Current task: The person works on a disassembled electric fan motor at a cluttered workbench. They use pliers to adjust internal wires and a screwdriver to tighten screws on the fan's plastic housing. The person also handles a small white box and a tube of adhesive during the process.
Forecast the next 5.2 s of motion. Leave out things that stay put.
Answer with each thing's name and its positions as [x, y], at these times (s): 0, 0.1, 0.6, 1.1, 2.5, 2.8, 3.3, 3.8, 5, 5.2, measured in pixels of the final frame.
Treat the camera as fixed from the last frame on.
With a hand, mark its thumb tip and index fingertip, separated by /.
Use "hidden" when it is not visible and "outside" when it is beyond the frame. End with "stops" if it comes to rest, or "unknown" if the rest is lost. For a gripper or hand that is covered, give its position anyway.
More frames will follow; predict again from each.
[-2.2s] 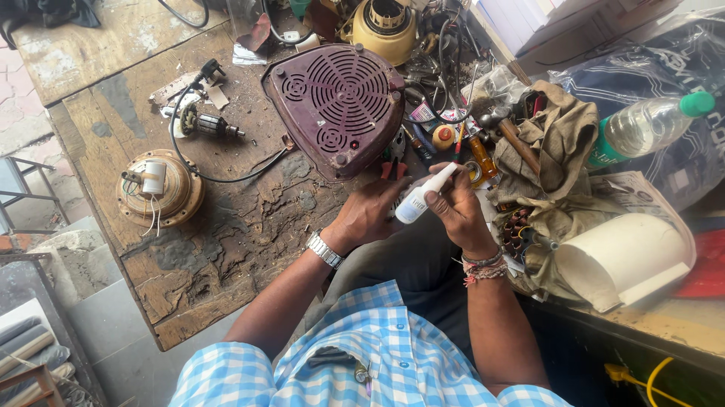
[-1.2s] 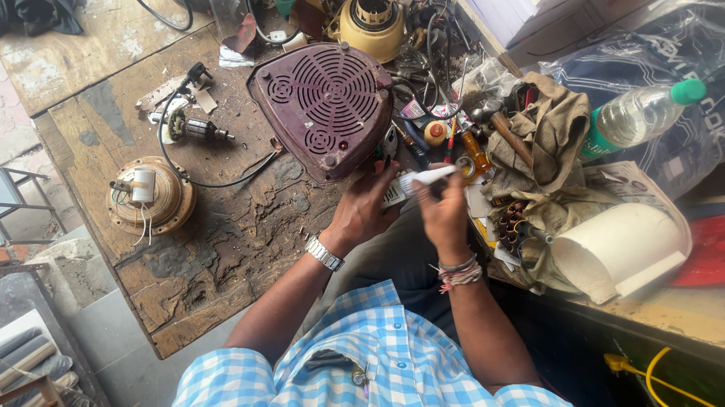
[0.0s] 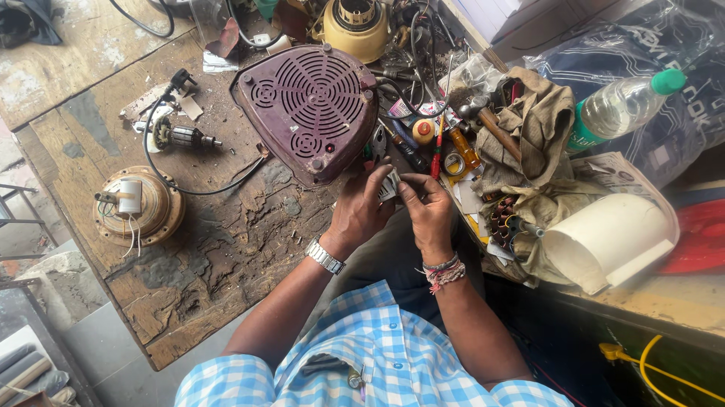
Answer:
small white and blue box: [387, 187] [388, 188] [391, 194] [498, 146] [508, 162] stops
left hand: [390, 205]/[389, 163] [388, 205]/[391, 164] [396, 205]/[390, 157] [386, 224]/[391, 204] [331, 182]/[322, 132] [336, 190]/[307, 126] [297, 237]/[304, 224] [291, 233]/[289, 236] [329, 217]/[330, 214] [338, 203]/[343, 202]
right hand: [400, 183]/[400, 173] [400, 183]/[399, 174] [392, 192]/[399, 189] [520, 149]/[531, 152] [363, 188]/[364, 181] [363, 195]/[364, 189] [366, 197]/[367, 190] [365, 200]/[366, 192] [329, 212]/[326, 200] [342, 203]/[339, 194]

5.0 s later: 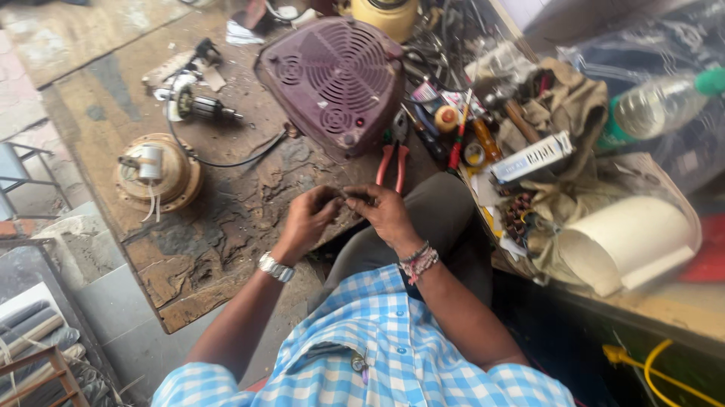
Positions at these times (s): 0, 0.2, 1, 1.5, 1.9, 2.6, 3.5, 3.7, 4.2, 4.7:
purple vented motor housing: [332, 81] [332, 81] [332, 81] [332, 81] [332, 81] [332, 81] [333, 84] [345, 83] stops
left hand: [342, 200]/[343, 197] [352, 186]/[357, 186] [318, 177]/[336, 135] [319, 174]/[336, 134] [318, 174]/[332, 133] [317, 174]/[334, 133] [303, 167]/[310, 144] [270, 152]/[275, 141] [258, 129]/[263, 117] [292, 151]/[291, 154]
right hand: [343, 195]/[341, 183] [357, 187]/[355, 178] [381, 162]/[380, 153] [357, 170]/[355, 162] [348, 179]/[339, 162] [363, 169]/[358, 139] [361, 162]/[353, 150] [398, 147]/[395, 140] [408, 144]/[405, 133] [406, 146]/[405, 135]

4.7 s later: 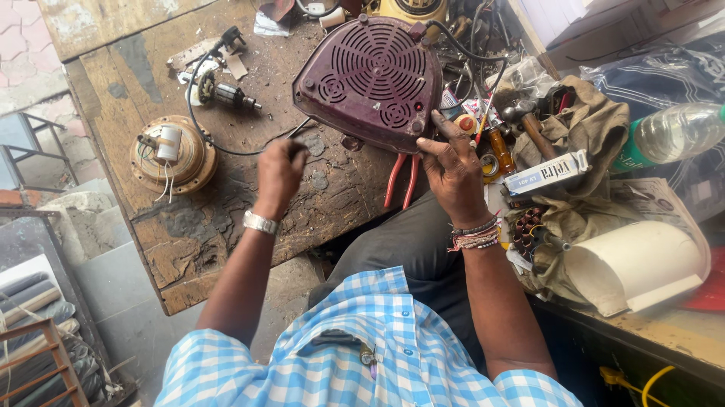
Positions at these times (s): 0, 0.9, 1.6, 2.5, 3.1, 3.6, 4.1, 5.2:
purple vented motor housing: [370, 81] [371, 82] [370, 81] [372, 82] [370, 82] [368, 80] [353, 72] [356, 70]
black-handled screwdriver: [446, 144] [446, 144] [446, 144] [446, 144] [446, 144] [446, 144] [446, 144] [461, 147]
left hand: [306, 147]/[304, 149] [310, 206]/[310, 198] [285, 119]/[287, 110] [295, 89]/[296, 88] [295, 91]/[292, 80] [378, 155]/[362, 113] [368, 149]/[378, 106] [376, 149]/[378, 108]
right hand: [421, 151]/[422, 140] [419, 152]/[419, 140] [422, 150]/[420, 139] [421, 152]/[421, 140] [416, 158]/[422, 142] [434, 164]/[437, 155] [416, 165]/[410, 149] [456, 156]/[476, 136]

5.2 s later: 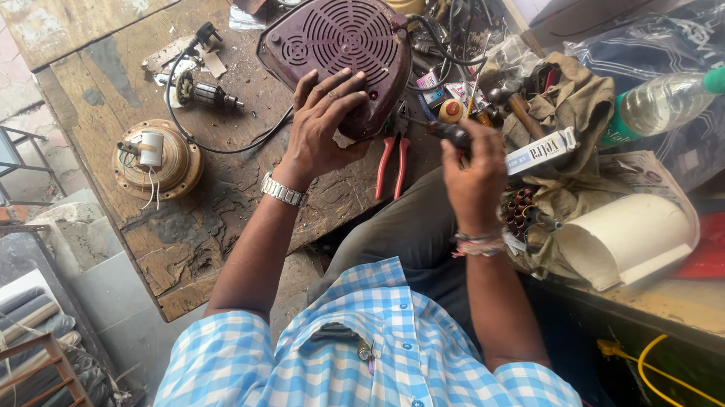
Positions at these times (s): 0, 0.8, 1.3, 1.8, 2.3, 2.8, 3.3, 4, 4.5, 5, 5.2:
black-handled screwdriver: [447, 132] [453, 122] [508, 110] [432, 53] [425, 45] [414, 44] [389, 51] [397, 52] [397, 49] [387, 46] [385, 41]
left hand: [364, 140]/[363, 97] [390, 135]/[362, 84] [385, 136]/[361, 79] [386, 138]/[386, 103] [386, 139]/[386, 107] [385, 140]/[385, 109] [387, 139]/[388, 111] [382, 140]/[384, 108] stops
right hand: [445, 141]/[464, 120] [442, 127]/[472, 99] [480, 116]/[547, 73] [405, 69]/[456, 4] [388, 61]/outside [381, 67]/[435, 10] [372, 81]/[373, 4] [358, 74]/outside [358, 74]/outside [354, 77]/outside [357, 74]/outside

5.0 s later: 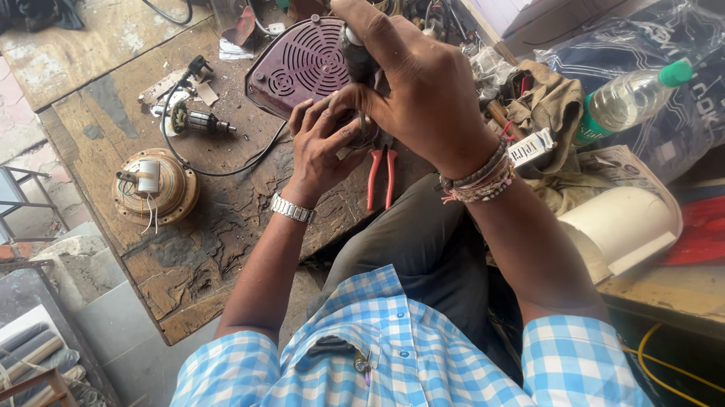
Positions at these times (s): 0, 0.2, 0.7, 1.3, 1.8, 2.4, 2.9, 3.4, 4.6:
black-handled screwdriver: [360, 64] [359, 60] [378, 70] [373, 67] [373, 77] [371, 74] [375, 71] [377, 70] [390, 73]
right hand: [332, 95]/[343, 11] [336, 91]/[343, 9] [355, 88]/[362, 13] [350, 93]/[346, 18] [343, 99]/[339, 30] [349, 99]/[347, 19] [350, 97]/[339, 36] [353, 97]/[349, 30] [361, 97]/[358, 22]

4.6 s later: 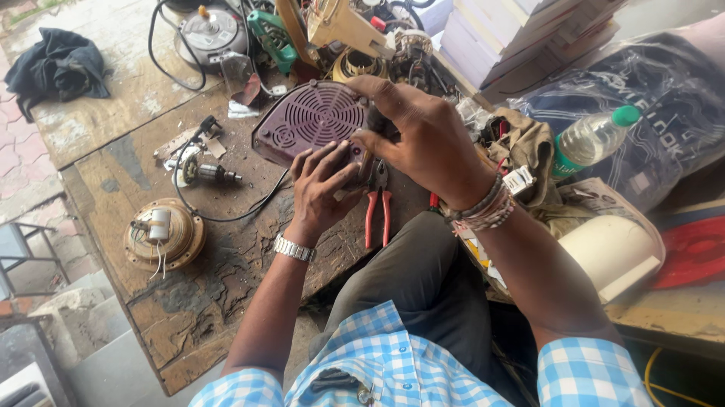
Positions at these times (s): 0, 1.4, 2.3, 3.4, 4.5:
purple vented motor housing: [316, 129] [316, 130] [317, 130] [316, 131] [344, 127]
black-handled screwdriver: [378, 124] [371, 121] [365, 118] [361, 123] [427, 108]
left hand: [365, 192]/[359, 165] [365, 194]/[359, 166] [365, 193]/[361, 166] [366, 195]/[360, 167] [348, 180]/[312, 140]
right hand: [354, 145]/[349, 85] [354, 143]/[342, 99] [348, 140]/[335, 81] [345, 142]/[334, 89] [399, 119]/[443, 65]

